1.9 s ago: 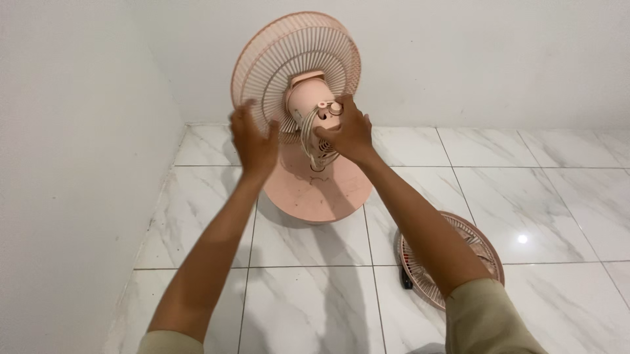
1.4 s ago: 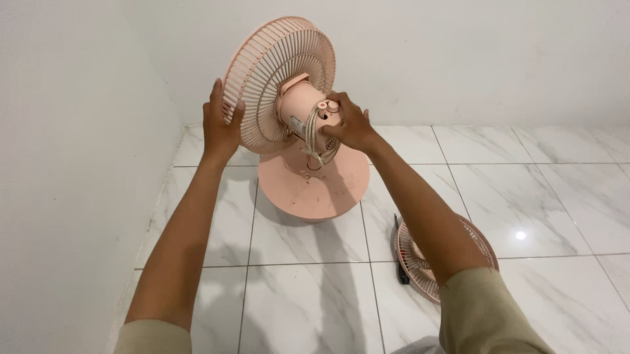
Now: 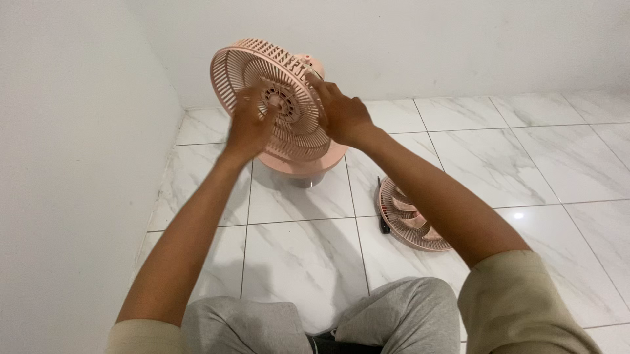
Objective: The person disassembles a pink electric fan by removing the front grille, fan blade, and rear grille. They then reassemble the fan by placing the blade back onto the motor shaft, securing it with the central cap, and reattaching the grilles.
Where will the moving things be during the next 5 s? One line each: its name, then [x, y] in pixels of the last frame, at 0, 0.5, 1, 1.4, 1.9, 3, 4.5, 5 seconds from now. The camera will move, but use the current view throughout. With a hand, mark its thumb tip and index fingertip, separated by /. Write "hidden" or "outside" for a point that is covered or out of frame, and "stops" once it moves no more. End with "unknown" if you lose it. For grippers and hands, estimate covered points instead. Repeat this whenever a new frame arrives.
pink fan head with motor and rear grille: [275, 98] [298, 102] [297, 101] [312, 100] [318, 85] [325, 75] [292, 50] [280, 57]
left hand: [274, 100]/[267, 87] [238, 85]/[239, 67] [240, 85]/[245, 72] [262, 100]/[259, 86] [312, 114]/[307, 93] [299, 85]/[280, 58] [303, 103]/[288, 84] [271, 86]/[247, 67]
right hand: [324, 118]/[315, 79] [367, 99]/[353, 60] [342, 95]/[353, 52] [289, 111]/[286, 69] [324, 79]/[339, 58] [360, 54]/[358, 39] [287, 76]/[307, 64] [292, 85]/[310, 61]

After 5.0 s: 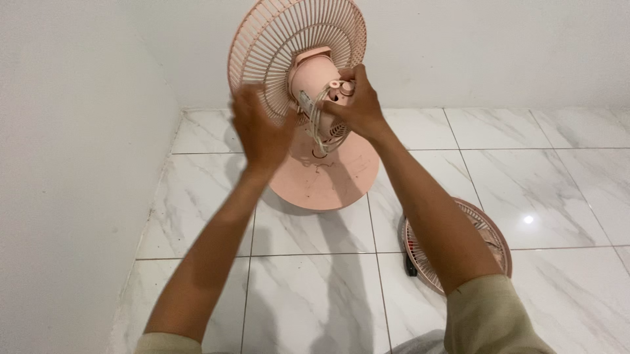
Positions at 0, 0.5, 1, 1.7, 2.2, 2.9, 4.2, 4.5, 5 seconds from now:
pink fan head with motor and rear grille: [305, 71] [302, 73] [286, 85] [288, 86] [298, 69] [373, 73] [484, 168] [485, 175] [484, 180]
left hand: [292, 109]/[264, 87] [261, 80]/[223, 46] [256, 105]/[226, 96] [263, 114]/[232, 106] [271, 96]/[234, 80] [348, 96]/[315, 74] [487, 178]/[500, 153] [492, 185]/[510, 160] [496, 185]/[520, 164]
right hand: [318, 107]/[341, 76] [326, 110]/[344, 80] [326, 111]/[353, 76] [333, 113]/[356, 73] [348, 106]/[377, 67] [415, 123]/[449, 90] [462, 215]/[483, 201] [459, 216]/[480, 203] [456, 217]/[476, 208]

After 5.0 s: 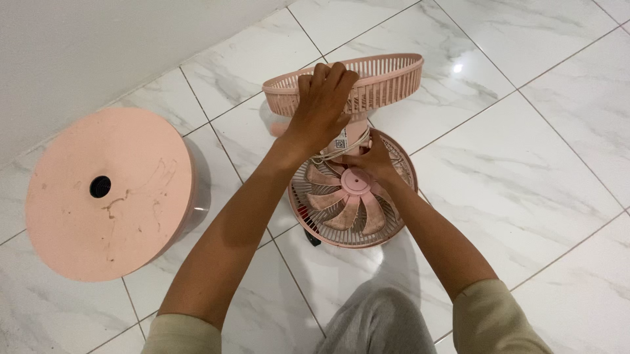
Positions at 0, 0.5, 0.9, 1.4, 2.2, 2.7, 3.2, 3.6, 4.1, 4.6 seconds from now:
round pink fan base: [108, 193] [108, 193] [108, 193] [108, 193] [108, 193] [108, 193] [107, 198] [112, 199] [63, 233] [3, 315]
left hand: [349, 116]/[359, 80] [347, 101]/[358, 66] [347, 135]/[351, 88] [274, 193]/[256, 138] outside outside [49, 250]/[32, 249] [50, 251]/[51, 239] outside outside
right hand: [339, 158]/[361, 129] [341, 158]/[362, 135] [345, 166]/[375, 128] [317, 185]/[350, 144] [141, 310]/[138, 242] [128, 255]/[123, 195] [167, 177]/[198, 141] [173, 177]/[189, 161] [141, 204]/[179, 182] [101, 278]/[157, 221]

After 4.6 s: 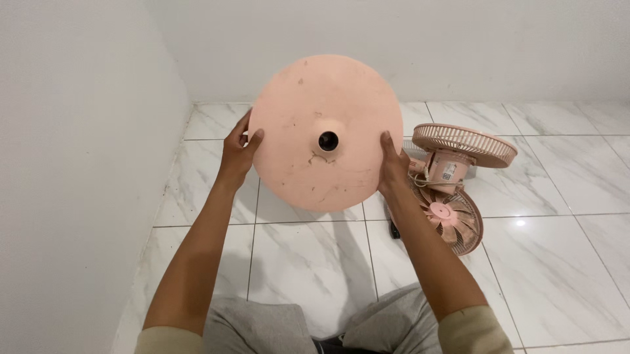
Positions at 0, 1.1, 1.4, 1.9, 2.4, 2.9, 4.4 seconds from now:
round pink fan base: [326, 134] [317, 147] [317, 138] [318, 125] [314, 134] [314, 134] [314, 143]
left hand: [264, 133]/[255, 113] [259, 132]/[251, 132] [257, 140]/[258, 137] [270, 134]/[268, 132] [273, 138]/[270, 136] [274, 138]/[271, 142] [311, 173]/[303, 154]
right hand: [384, 133]/[382, 137] [379, 143]/[373, 150] [379, 129]/[370, 136] [370, 112]/[369, 123] [358, 124]/[357, 135] [353, 128]/[353, 133] [329, 172]/[333, 151]

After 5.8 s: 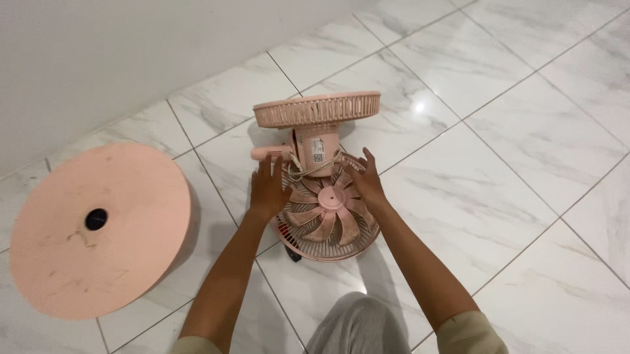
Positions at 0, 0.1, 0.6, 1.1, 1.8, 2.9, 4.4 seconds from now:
pink fan head with motor and rear grille: [316, 128] [316, 128] [315, 125] [312, 125] [201, 95] outside outside
left hand: [289, 189]/[279, 157] [290, 186]/[281, 154] [286, 166]/[285, 139] [285, 166]/[281, 144] [233, 177]/[205, 155] [69, 237]/[45, 218] [98, 219]/[76, 207]
right hand: [345, 163]/[366, 151] [339, 160]/[359, 147] [315, 155]/[336, 142] [319, 156]/[332, 141] [255, 170]/[282, 89] outside outside

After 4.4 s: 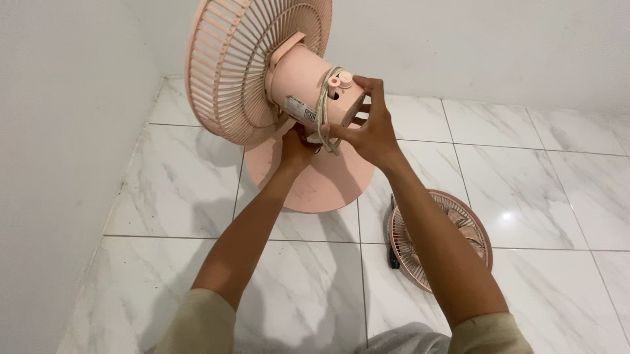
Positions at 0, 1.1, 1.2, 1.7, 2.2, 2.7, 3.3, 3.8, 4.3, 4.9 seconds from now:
pink fan head with motor and rear grille: [281, 71] [292, 72] [287, 72] [287, 77] [284, 73] [279, 61] [293, 50] [305, 47] [310, 51] [335, 60]
left hand: [323, 141]/[313, 127] [327, 141]/[317, 127] [328, 142]/[317, 128] [326, 142]/[318, 129] [314, 136]/[305, 123] [323, 94]/[284, 100] [309, 95]/[293, 89] [302, 86]/[296, 85] [304, 92]/[302, 89] [279, 75]/[273, 74]
right hand: [323, 131]/[356, 82] [331, 134]/[366, 92] [327, 136]/[361, 91] [343, 126]/[358, 71] [332, 130]/[357, 79] [315, 128]/[346, 88] [289, 124]/[335, 96] [341, 90]/[362, 77] [371, 16]/outside [389, 47]/[420, 40]

